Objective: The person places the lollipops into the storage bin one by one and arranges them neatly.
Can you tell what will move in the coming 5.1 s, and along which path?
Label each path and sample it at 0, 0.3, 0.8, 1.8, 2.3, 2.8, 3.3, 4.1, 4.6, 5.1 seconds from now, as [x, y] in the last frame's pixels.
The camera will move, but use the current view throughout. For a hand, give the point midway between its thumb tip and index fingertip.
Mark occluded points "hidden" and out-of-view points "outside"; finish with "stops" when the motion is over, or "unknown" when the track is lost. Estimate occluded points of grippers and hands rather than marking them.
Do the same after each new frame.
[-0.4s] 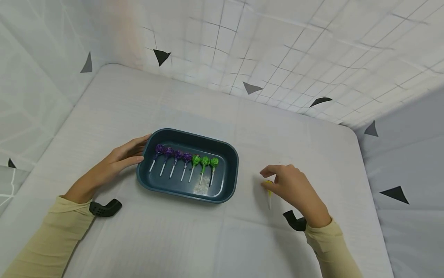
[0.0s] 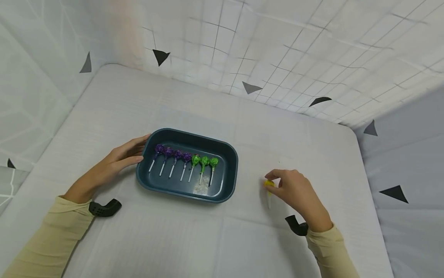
yellow lollipop: [269, 189] [268, 189] [268, 188] [268, 186] [264, 182] [258, 174] [251, 168] [240, 163] [231, 163] [224, 166]
right hand: [271, 185] [274, 184] [274, 186] [273, 185] [270, 180] [263, 171] [256, 165] [244, 161] [234, 161] [226, 162]

